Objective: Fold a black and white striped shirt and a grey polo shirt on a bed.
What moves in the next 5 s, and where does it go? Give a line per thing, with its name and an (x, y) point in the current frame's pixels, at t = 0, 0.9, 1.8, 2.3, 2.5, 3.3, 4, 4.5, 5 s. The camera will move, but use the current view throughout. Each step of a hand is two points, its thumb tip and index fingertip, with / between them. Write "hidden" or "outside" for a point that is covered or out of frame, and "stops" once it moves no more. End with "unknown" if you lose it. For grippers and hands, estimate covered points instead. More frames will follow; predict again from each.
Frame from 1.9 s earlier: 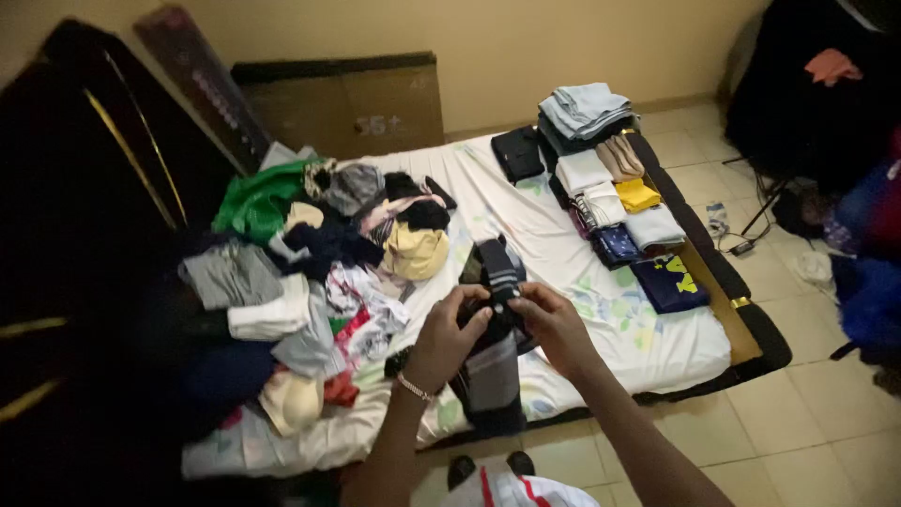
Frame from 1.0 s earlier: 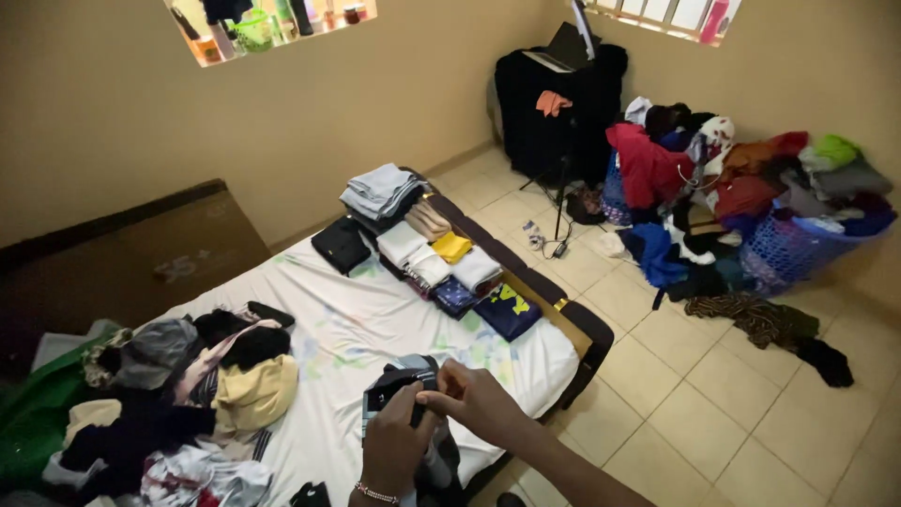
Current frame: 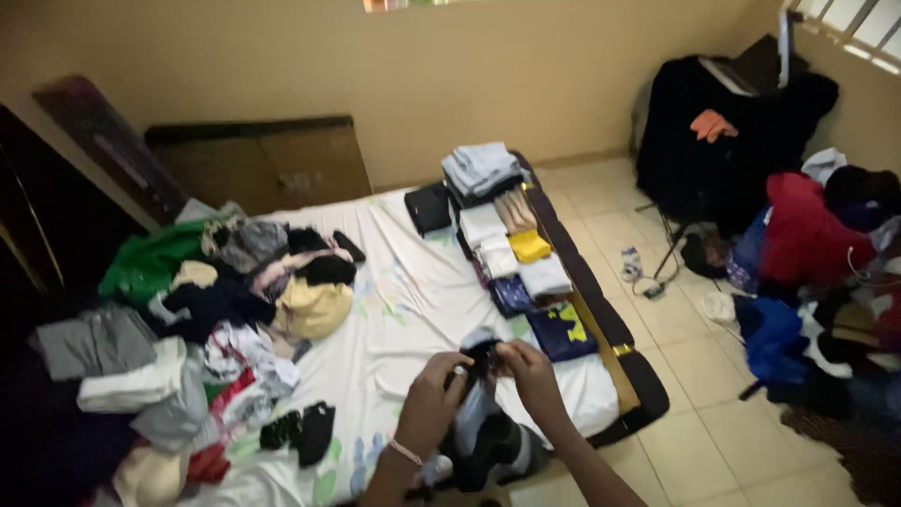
black and grey striped button shirt: (481, 411) (478, 402) (459, 417) (456, 421) (439, 427) (372, 392) (416, 482) (385, 434) (374, 488)
left hand: (459, 375)/(461, 360) (473, 366)/(468, 371) (451, 397)/(450, 397) (440, 392)/(441, 389) (401, 384)/(411, 375) (382, 392)/(375, 383) (411, 442)/(400, 426) (367, 429)/(374, 411) (379, 429)/(369, 427)
right hand: (500, 352)/(496, 366) (478, 355)/(479, 360) (458, 384)/(462, 392) (456, 374)/(453, 387) (450, 350)/(447, 356) (392, 376)/(393, 384) (431, 389)/(432, 387) (408, 406)/(413, 393) (390, 425)/(394, 424)

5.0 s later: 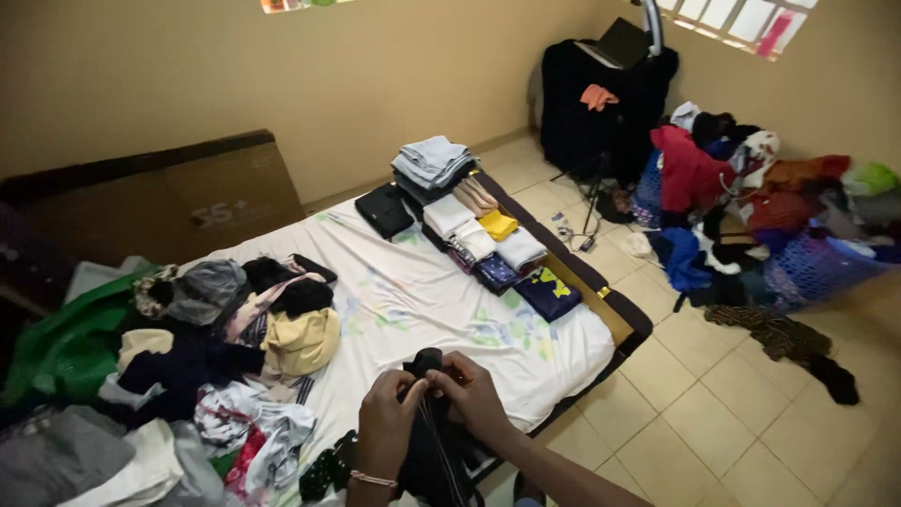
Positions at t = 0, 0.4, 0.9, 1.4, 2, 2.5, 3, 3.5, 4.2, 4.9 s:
black and grey striped button shirt: (429, 437) (417, 407) (427, 428) (440, 420) (439, 434) (443, 437) (452, 420) (444, 434) (432, 411) (425, 400)
left hand: (423, 382)/(410, 384) (414, 367)/(413, 365) (386, 350)/(401, 353) (427, 377)/(415, 382) (432, 388)/(427, 390) (430, 385)/(429, 380) (437, 377)/(421, 380) (428, 381)/(425, 391) (365, 361)/(380, 372) (417, 352)/(415, 348)
right hand: (431, 377)/(432, 377) (429, 373)/(430, 377) (454, 334)/(447, 340) (432, 361)/(437, 377) (440, 386)/(442, 392) (455, 363)/(448, 373) (449, 345)/(451, 358) (428, 368)/(436, 383) (448, 319)/(448, 317) (431, 339)/(430, 348)

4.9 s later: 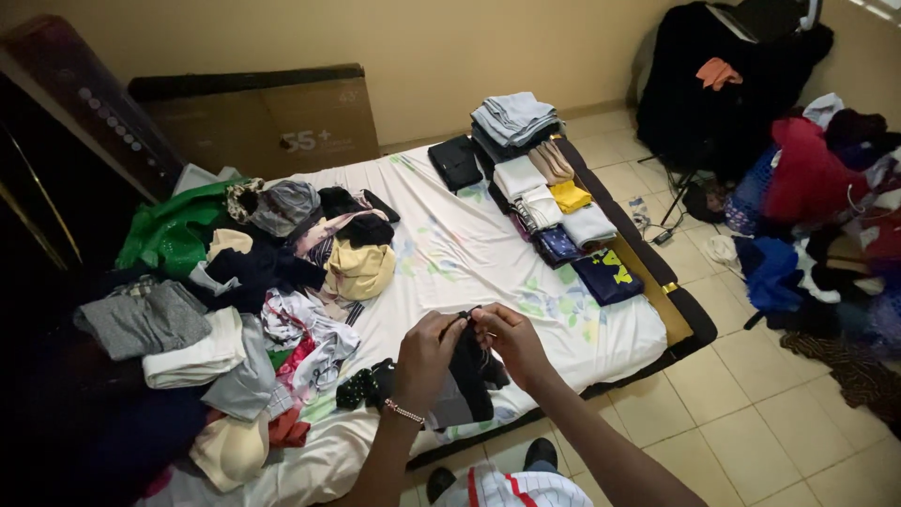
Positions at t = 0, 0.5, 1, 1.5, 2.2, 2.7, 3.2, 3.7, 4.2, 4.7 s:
black and grey striped button shirt: (465, 369) (435, 370) (478, 349) (485, 339) (481, 336) (494, 358) (486, 349) (528, 343) (477, 373) (465, 375)
left hand: (465, 322)/(463, 318) (477, 323)/(486, 320) (435, 317)/(448, 323) (485, 292)/(491, 309) (513, 356)/(482, 318) (477, 348)/(473, 341) (352, 300)/(343, 286) (482, 308)/(478, 311) (469, 309)/(462, 298) (444, 328)/(445, 315)
right hand: (479, 314)/(476, 322) (480, 317)/(470, 318) (525, 276)/(523, 284) (513, 323)/(517, 290) (514, 284)/(505, 287) (526, 293)/(509, 306) (541, 291)/(534, 294) (501, 347)/(481, 326) (488, 349)/(478, 361) (496, 333)/(494, 323)

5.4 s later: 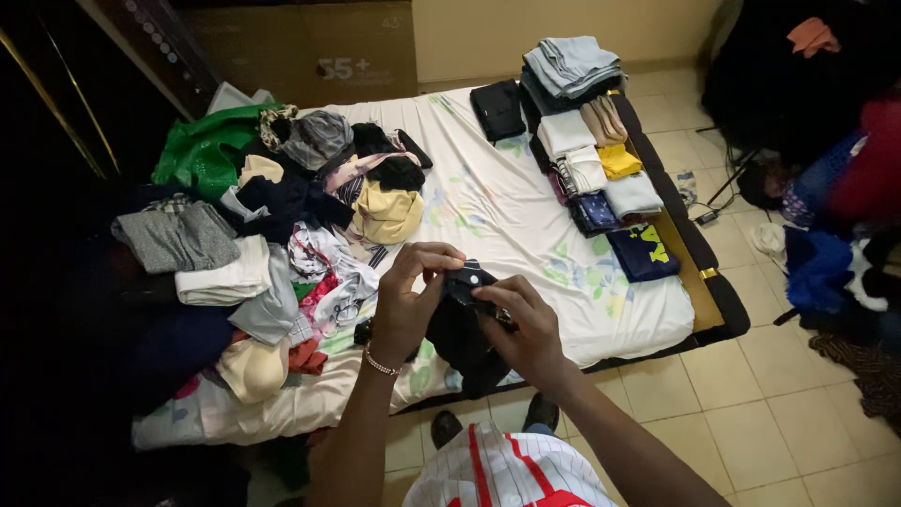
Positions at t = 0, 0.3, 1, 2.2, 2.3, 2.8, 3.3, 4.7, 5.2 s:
black and grey striped button shirt: (465, 321) (466, 329) (492, 329) (489, 337) (495, 336) (514, 321) (531, 306) (472, 342) (480, 331)
left hand: (451, 271)/(454, 265) (451, 274)/(454, 266) (482, 290)/(490, 272) (487, 280)/(490, 267) (495, 294)/(496, 276) (490, 301)/(479, 278) (420, 308)/(428, 295) (470, 281)/(470, 265) (468, 287)/(473, 288)
right hand: (479, 319)/(478, 296) (480, 310)/(479, 275) (518, 297)/(508, 274) (517, 284)/(511, 271) (528, 275)/(524, 261) (548, 257)/(541, 251) (624, 235)/(618, 224) (496, 294)/(496, 284) (529, 267)/(521, 270)

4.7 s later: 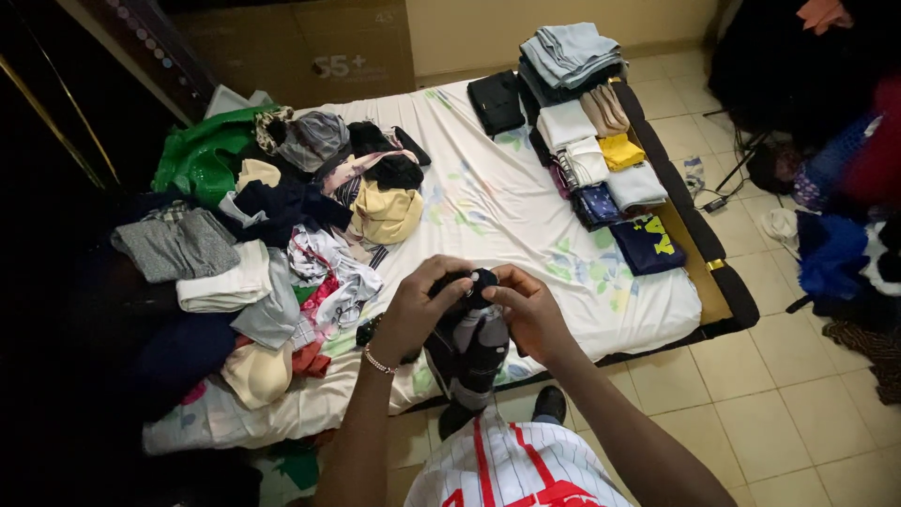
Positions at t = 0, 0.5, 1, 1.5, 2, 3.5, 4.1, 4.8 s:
left hand: (463, 280)/(462, 264) (463, 286)/(468, 287) (467, 284)/(472, 283) (467, 299)/(470, 303) (467, 292)/(470, 295) (468, 306)/(481, 304) (467, 311)/(482, 310) (465, 322)/(475, 326)
right hand: (491, 291)/(490, 281) (523, 263)/(515, 265) (484, 288)/(483, 287) (484, 302)/(484, 306) (483, 297)/(478, 298) (486, 310)/(483, 303) (486, 317)/(481, 313) (481, 324)/(489, 319)

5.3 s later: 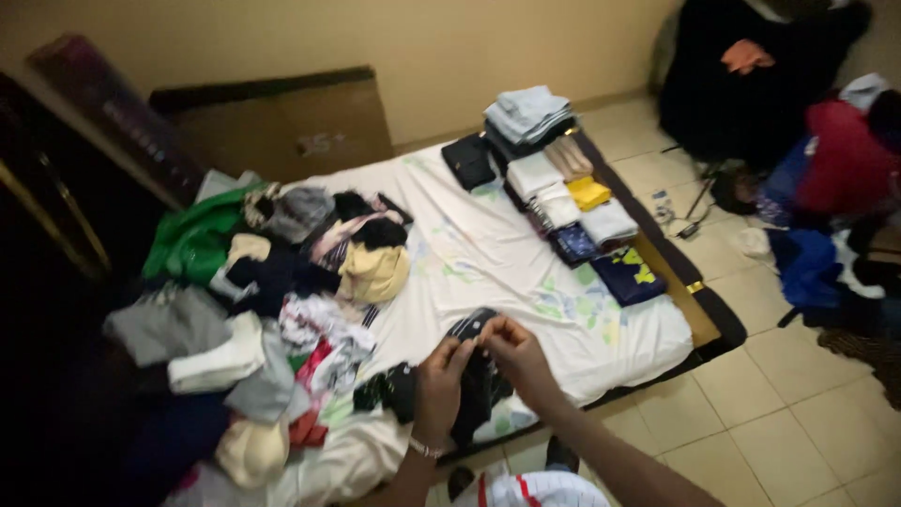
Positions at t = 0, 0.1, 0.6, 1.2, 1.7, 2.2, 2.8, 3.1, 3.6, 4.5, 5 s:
black and grey striped button shirt: (476, 373) (471, 369) (463, 391) (453, 393) (458, 379) (462, 389) (462, 387) (460, 383) (461, 388) (457, 381) (473, 395)
left hand: (464, 343)/(466, 355) (460, 333)/(463, 346) (445, 312)/(452, 324) (442, 306)/(441, 320) (462, 355)/(448, 346) (456, 354)/(457, 352) (459, 351)/(458, 354) (458, 353)/(465, 350) (458, 349)/(470, 360) (453, 343)/(461, 355) (460, 359)/(460, 354)
right hand: (488, 337)/(487, 341) (483, 330)/(481, 328) (472, 357)/(470, 333) (467, 355)/(468, 348) (475, 345)/(468, 345) (473, 350)/(466, 350) (477, 348)/(468, 348) (475, 353)/(470, 350) (467, 358)/(474, 349) (476, 372)/(470, 362) (484, 348)/(477, 344)

